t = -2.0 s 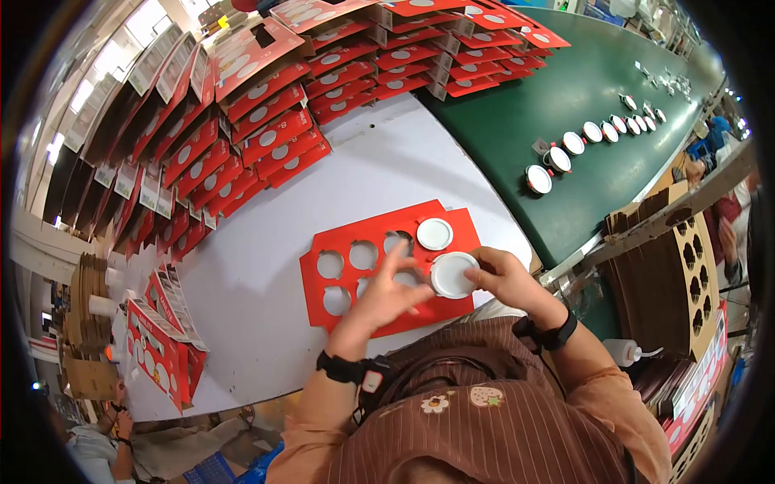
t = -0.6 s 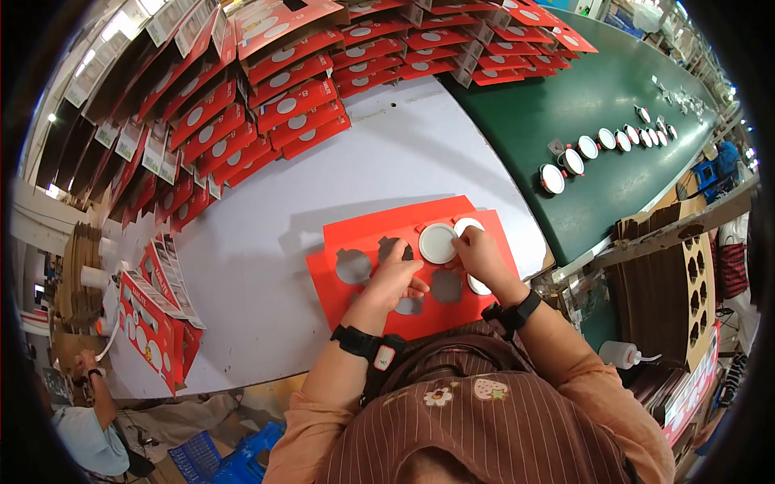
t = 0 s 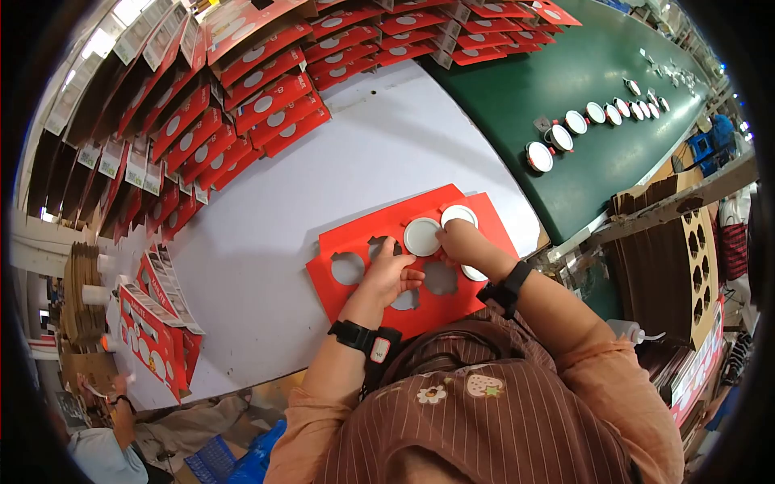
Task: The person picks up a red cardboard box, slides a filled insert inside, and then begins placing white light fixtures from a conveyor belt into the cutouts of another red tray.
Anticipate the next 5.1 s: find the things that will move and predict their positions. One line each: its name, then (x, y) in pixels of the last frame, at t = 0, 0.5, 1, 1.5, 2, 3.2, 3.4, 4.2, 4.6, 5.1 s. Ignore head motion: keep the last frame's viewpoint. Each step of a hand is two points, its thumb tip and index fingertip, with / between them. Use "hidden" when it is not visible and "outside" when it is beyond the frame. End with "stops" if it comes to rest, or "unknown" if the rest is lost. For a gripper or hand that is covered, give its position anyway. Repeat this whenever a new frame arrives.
red cardboard tray with cutouts: (409, 260) (410, 262) (413, 259) (408, 234) (411, 219) (406, 227) (406, 227) (406, 227) (406, 227) (403, 237)
round white light fixture: (423, 237) (424, 239) (424, 238) (411, 202) stops
round white light fixture: (539, 156) (539, 156) (539, 156) (534, 158) (520, 158) (487, 313) (489, 317) (457, 264) (445, 230) (434, 239)
left hand: (412, 255)/(401, 237) (413, 253)/(402, 243) (413, 252)/(403, 241) (396, 227)/(379, 217) (398, 217)/(374, 208) (464, 306)/(472, 277) (467, 314)/(478, 285) (448, 273)/(442, 249) (402, 243)/(404, 243) (418, 259)/(416, 252)
right hand: (433, 239)/(441, 249) (436, 245)/(446, 242) (434, 264)/(429, 241) (529, 171)/(542, 168) (518, 167)/(530, 160) (505, 293)/(512, 282) (504, 291)/(507, 282) (470, 277)/(471, 260) (459, 232)/(463, 216) (448, 233)/(459, 227)

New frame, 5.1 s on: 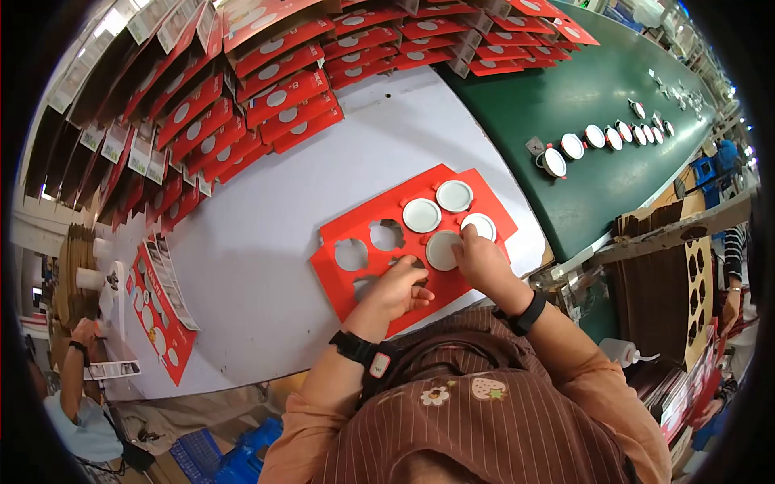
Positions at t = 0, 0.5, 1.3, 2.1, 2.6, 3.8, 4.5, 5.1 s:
red cardboard tray with cutouts: (412, 246) (412, 245) (415, 246) (424, 243) (430, 250) (435, 240) stops
round white light fixture: (443, 250) (443, 247) (443, 248) (468, 260) stops
round white light fixture: (553, 162) (553, 162) (553, 162) (553, 162) (553, 162) (517, 177) (510, 241) (501, 314)
left hand: (425, 269)/(423, 261) (435, 278)/(420, 257) (435, 275)/(420, 254) (439, 280)/(421, 256) (442, 294)/(422, 265) (436, 263)/(429, 241) (494, 253)/(499, 213) (493, 320)/(496, 260)
right hand: (457, 245)/(468, 239) (456, 238)/(465, 234) (463, 251)/(453, 223) (481, 235)/(488, 223) (489, 233)/(505, 179) (533, 185)/(537, 181) (524, 260)/(536, 242) (527, 306)/(530, 291)

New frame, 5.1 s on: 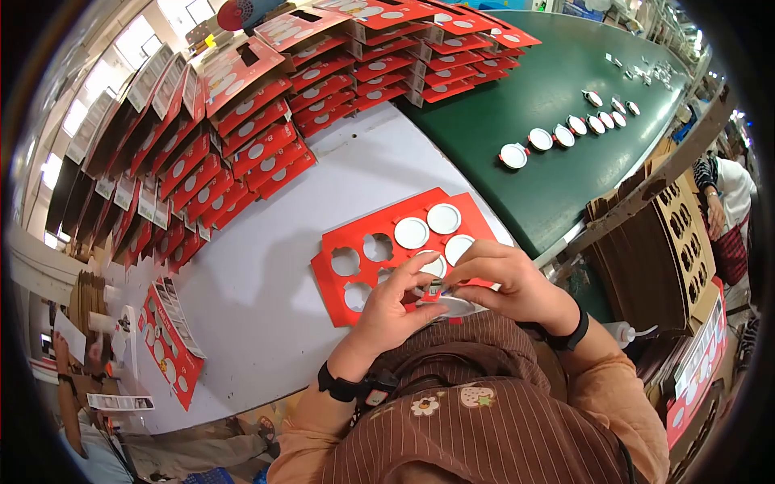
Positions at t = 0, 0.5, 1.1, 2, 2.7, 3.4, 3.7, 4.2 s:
red cardboard tray with cutouts: (402, 257) (402, 257) (402, 257) (403, 259) (404, 267) (403, 271) stops
round white light fixture: (448, 302) (459, 337) (440, 291) (423, 264) (398, 248) (385, 254) stops
left hand: (444, 310)/(435, 256) (453, 345)/(464, 296) (440, 297)/(432, 273) (364, 248)/(366, 253) (367, 269)/(365, 265) (370, 275)/(366, 267) (372, 277)/(366, 267) (379, 278)/(364, 267)
right hand: (465, 288)/(461, 274) (467, 308)/(467, 300) (456, 299)/(452, 274) (435, 259)/(433, 253) (407, 244)/(410, 237) (396, 250)/(402, 242) stops

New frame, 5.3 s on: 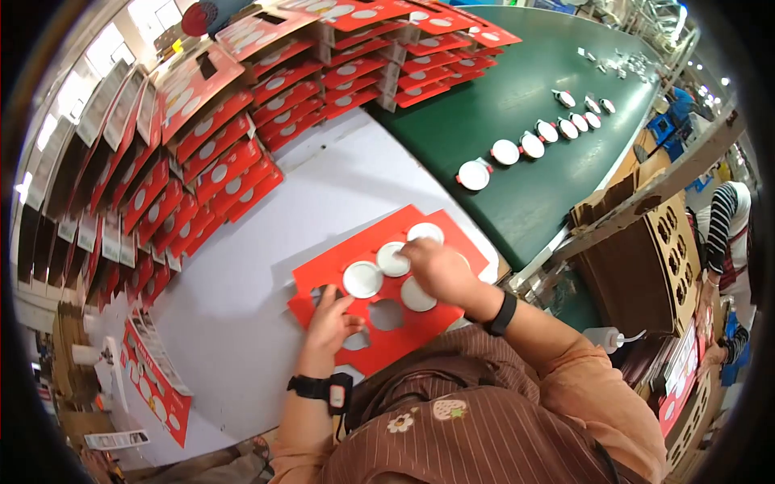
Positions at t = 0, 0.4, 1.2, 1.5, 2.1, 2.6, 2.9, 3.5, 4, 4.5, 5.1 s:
red cardboard tray with cutouts: (387, 288) (368, 266) stops
round white light fixture: (473, 175) (472, 176) (451, 210) (408, 287) (415, 365) (390, 318) (396, 327) (410, 299) (397, 294) (371, 288) (369, 291)
left hand: (349, 295)/(340, 282) (331, 279)/(314, 276) (363, 283)/(356, 256) (404, 291)/(393, 255) (400, 364)/(355, 275) (386, 325)/(375, 289) (388, 329)/(378, 298) (344, 324)/(334, 308) (341, 332)/(344, 331) (354, 309)/(352, 307) (357, 314)/(351, 310)
right hand: (421, 264)/(407, 251) (470, 177)/(488, 177) (455, 203)/(462, 193) (414, 281)/(417, 258) (423, 331)/(416, 327) (408, 320)/(402, 303) (408, 332)/(407, 312) (415, 292)/(416, 282) (404, 281)/(406, 273) (378, 277)/(382, 265) (375, 286)/(381, 279)

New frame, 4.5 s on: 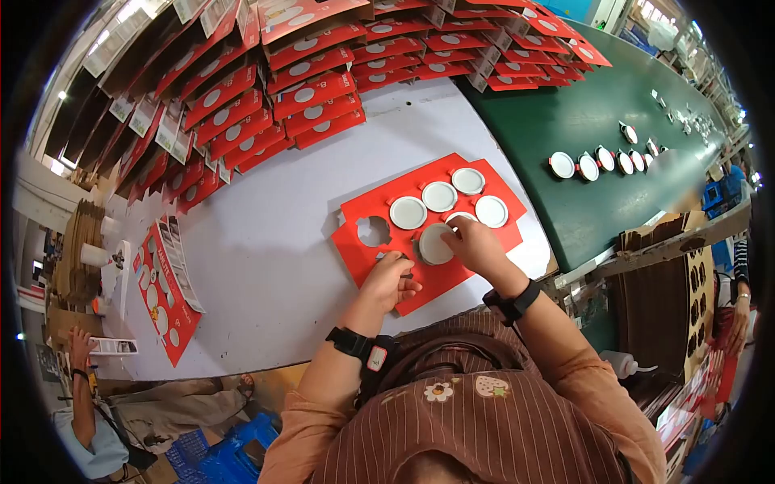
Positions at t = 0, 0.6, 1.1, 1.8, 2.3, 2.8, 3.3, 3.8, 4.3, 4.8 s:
round white light fixture: (561, 165) (561, 165) (561, 165) (561, 165) (561, 165) (561, 165) (561, 165) (561, 165) (535, 165) (485, 223)
left hand: (411, 261)/(407, 259) (412, 267)/(406, 262) (421, 267)/(414, 259) (419, 267)/(412, 254) (414, 266)/(404, 263) (426, 270)/(414, 265) (427, 267)/(412, 264) (424, 265)/(414, 259) (406, 272)/(392, 257) (457, 238)/(461, 195)
right hand: (445, 235)/(450, 226) (438, 244)/(443, 240) (444, 249)/(443, 230) (446, 256)/(438, 230) (449, 285)/(439, 257) (468, 271)/(468, 252) (464, 271)/(454, 257) (523, 213)/(525, 199) (534, 168)/(548, 169) (489, 238)/(500, 194)

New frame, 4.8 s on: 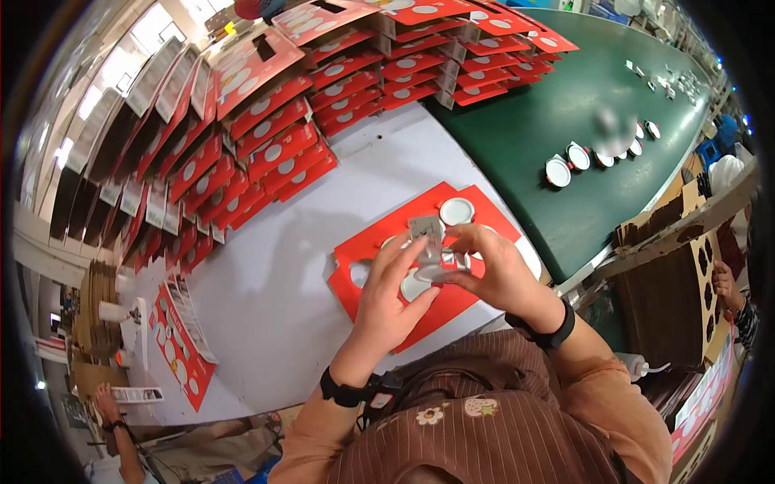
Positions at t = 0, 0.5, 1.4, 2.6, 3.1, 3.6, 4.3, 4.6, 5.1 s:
red cardboard tray with cutouts: (418, 263) (418, 263) (418, 263) (437, 272) (440, 273) (418, 259) stops
round white light fixture: (441, 266) (423, 350) (431, 285) (392, 298) (393, 302) (370, 289) stops
round white light fixture: (557, 172) (557, 172) (557, 172) (557, 172) (557, 172) (540, 182) (453, 241) (452, 306) (464, 357)
left hand: (420, 282)/(412, 242) (416, 362)/(411, 324) (339, 278)/(318, 271) (373, 306)/(383, 291) (376, 307)/(380, 294) (342, 314)/(349, 290) (399, 287)/(388, 258) (443, 319)/(445, 292) (452, 364)/(458, 327)
right hand: (452, 276)/(454, 233) (432, 334)/(424, 327) (441, 282)/(444, 282) (401, 290)/(406, 282) (407, 311)/(409, 302) (543, 182)/(559, 190) (464, 260)/(479, 236) (459, 327)/(471, 306) (467, 343)/(461, 336)

